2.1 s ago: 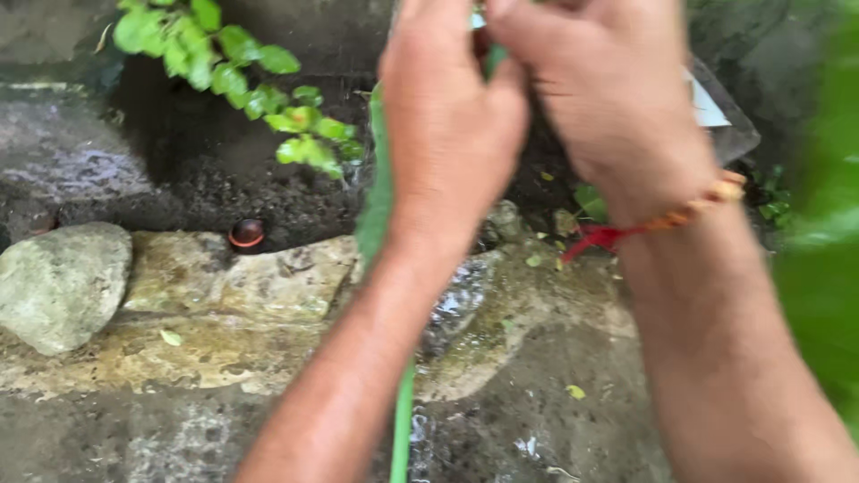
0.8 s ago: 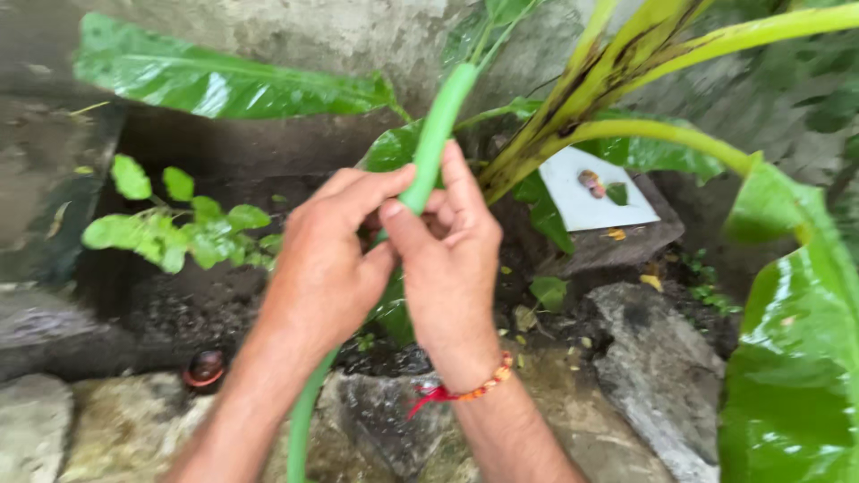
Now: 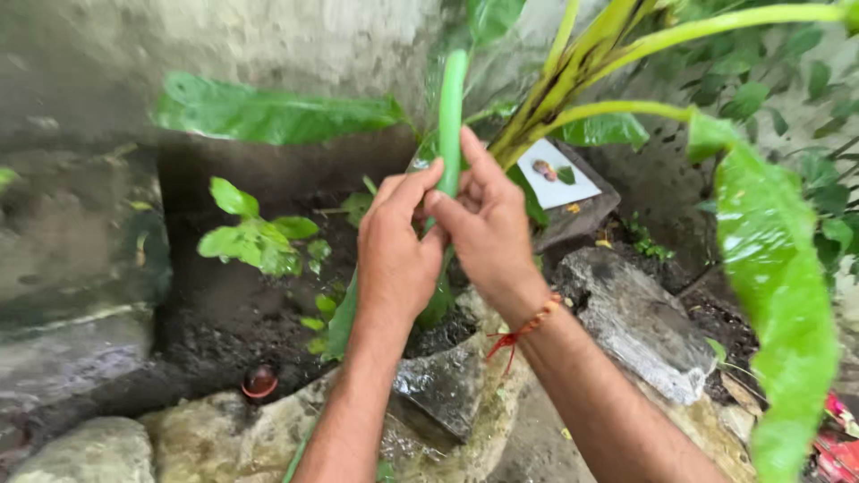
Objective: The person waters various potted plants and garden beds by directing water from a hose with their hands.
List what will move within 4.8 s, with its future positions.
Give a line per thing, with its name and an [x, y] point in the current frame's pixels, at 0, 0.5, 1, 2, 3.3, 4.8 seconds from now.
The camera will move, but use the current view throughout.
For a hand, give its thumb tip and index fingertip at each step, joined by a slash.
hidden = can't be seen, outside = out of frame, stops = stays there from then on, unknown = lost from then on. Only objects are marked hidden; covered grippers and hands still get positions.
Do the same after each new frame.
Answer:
green garden hose: [448, 172] [466, 189] [493, 173] [489, 166] [471, 164] [396, 280]
left hand: [438, 212]/[436, 159] [458, 234]/[460, 179] [493, 215]/[493, 167] [483, 215]/[482, 155] [480, 205]/[476, 157] [417, 338]/[380, 279]
right hand: [427, 197]/[453, 127] [443, 209]/[469, 140] [481, 195]/[502, 127] [468, 188]/[494, 117] [464, 183]/[472, 111] [389, 314]/[385, 218]

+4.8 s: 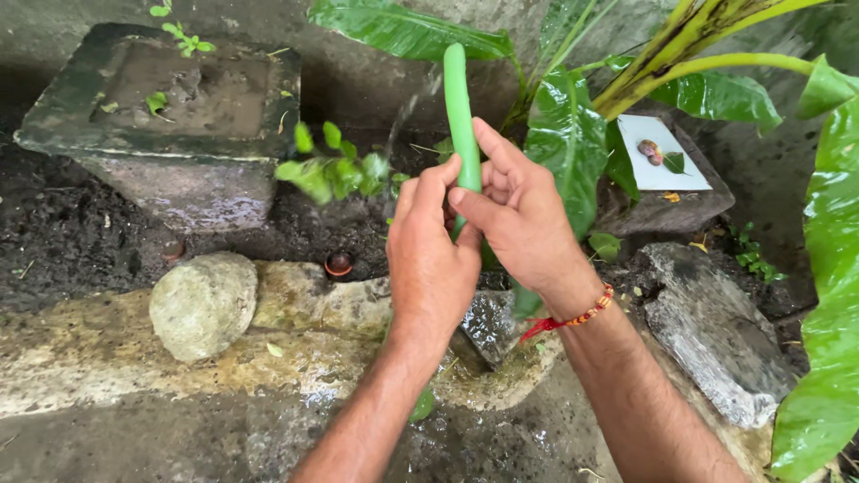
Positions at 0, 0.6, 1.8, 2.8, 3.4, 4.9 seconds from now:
green garden hose: [467, 168] [491, 136] [344, 129] outside outside outside
left hand: [473, 221]/[455, 158] [487, 187]/[482, 133] [356, 195]/[333, 133] outside outside [152, 32]/outside
right hand: [455, 195]/[471, 117] [469, 168]/[491, 84] [326, 167]/[318, 84] outside outside outside

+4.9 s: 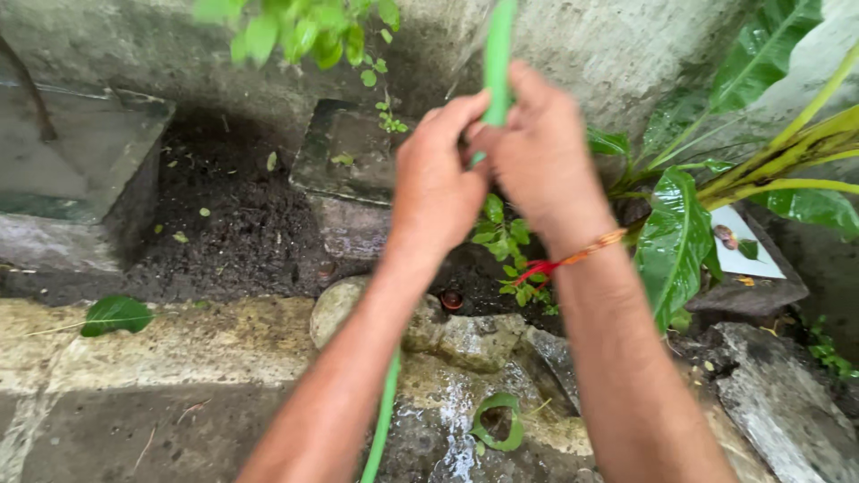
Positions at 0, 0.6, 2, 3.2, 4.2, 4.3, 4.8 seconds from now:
green garden hose: [494, 107] [319, 139] outside outside outside outside outside
left hand: [494, 151]/[485, 90] [301, 176]/[327, 128] outside outside outside outside outside
right hand: [474, 129]/[476, 63] [296, 147]/[357, 98] outside outside outside outside outside

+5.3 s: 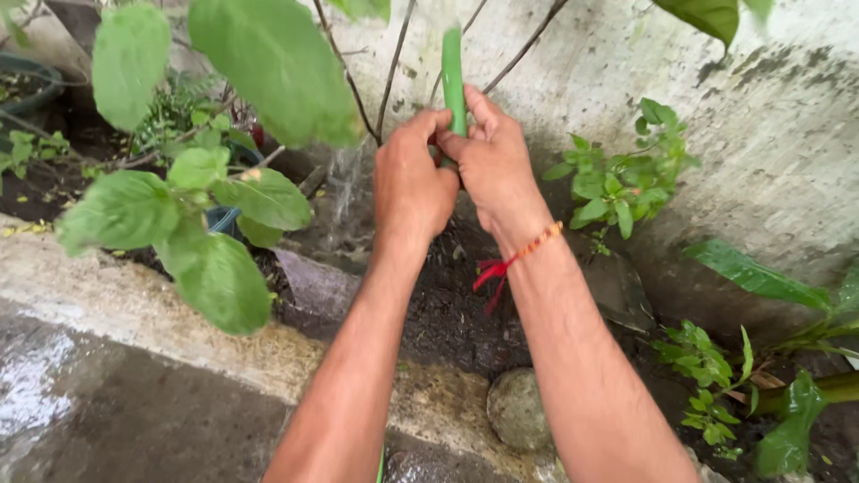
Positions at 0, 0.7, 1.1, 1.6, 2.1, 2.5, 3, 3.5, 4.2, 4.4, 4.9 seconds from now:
green garden hose: [456, 118] [434, 137] [422, 179] [384, 200] [290, 241] [199, 259] [51, 260] [91, 181] outside outside outside
left hand: [447, 165]/[443, 111] [434, 176]/[428, 129] [423, 222]/[413, 175] [365, 239]/[370, 193] [276, 282]/[273, 238] [186, 295]/[182, 249] [36, 296]/[5, 241] [84, 217]/[53, 167] [161, 163]/[149, 130] [153, 166]/[149, 135] [31, 246]/[31, 214]
right hand: [436, 138]/[449, 69] [419, 155]/[429, 96] [406, 197]/[415, 141] [359, 217]/[364, 171] [272, 250]/[271, 229] [185, 274]/[213, 205] [37, 278]/[68, 190] [81, 196]/[92, 125] [102, 136]/[91, 102] [115, 149]/[113, 107] [61, 242]/[95, 196]

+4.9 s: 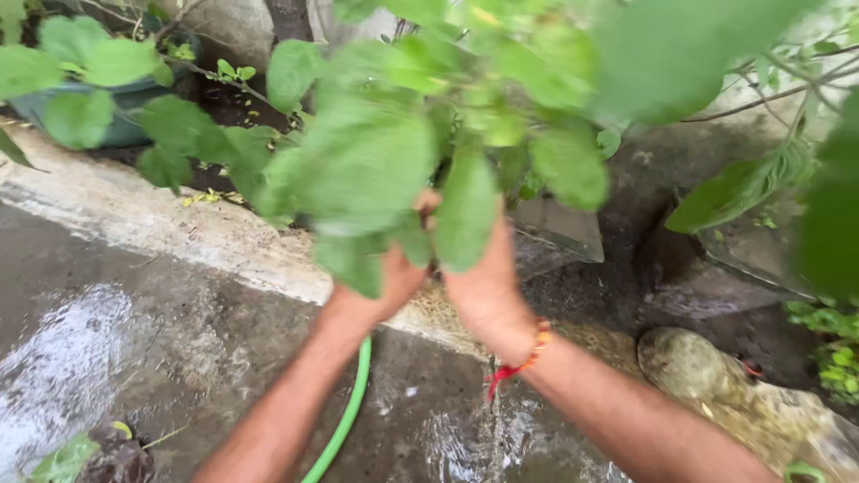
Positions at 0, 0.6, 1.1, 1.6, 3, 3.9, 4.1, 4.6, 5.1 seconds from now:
green garden hose: [356, 396] [313, 246] [290, 159] [369, 68] [200, 163] [319, 89] [361, 93] [356, 106] [298, 102]
left hand: [438, 230]/[439, 201] [293, 276]/[312, 242] [278, 189]/[278, 147] [359, 104]/[357, 53] [168, 197]/[180, 157] [309, 124]/[308, 77] [349, 143]/[350, 88] [341, 142]/[343, 87] [277, 136]/[290, 90]
right hand: [441, 224]/[458, 180] [282, 253]/[329, 198] [265, 185]/[300, 125] [349, 75]/[353, 22] [194, 196]/[221, 166] [301, 104]/[321, 58] [347, 108]/[370, 64] [347, 118]/[372, 76] [280, 112]/[316, 74]

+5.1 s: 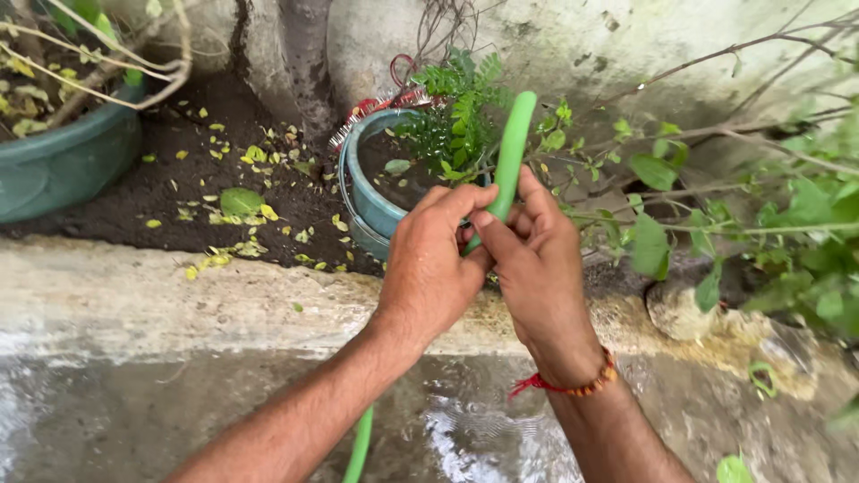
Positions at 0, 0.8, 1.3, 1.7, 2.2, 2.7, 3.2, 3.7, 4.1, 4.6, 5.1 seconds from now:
green garden hose: [501, 201] [473, 110] [471, 92] [443, 98] [427, 103] [397, 116] [430, 107] [438, 115] [423, 118] [126, 79] outside
left hand: [482, 244]/[495, 191] [445, 154]/[471, 106] [449, 131]/[460, 76] [422, 134]/[435, 80] [406, 135]/[421, 81] [375, 152]/[390, 100] [404, 147]/[425, 92] [411, 149]/[432, 88] [401, 155]/[419, 102] [173, 134]/[87, 63] outside
right hand: [479, 215]/[500, 157] [450, 126]/[457, 94] [448, 109]/[463, 60] [420, 111]/[427, 70] [402, 114]/[416, 68] [369, 127]/[375, 91] [404, 116]/[418, 73] [414, 120]/[427, 73] [400, 125]/[409, 82] [131, 117]/outside outside

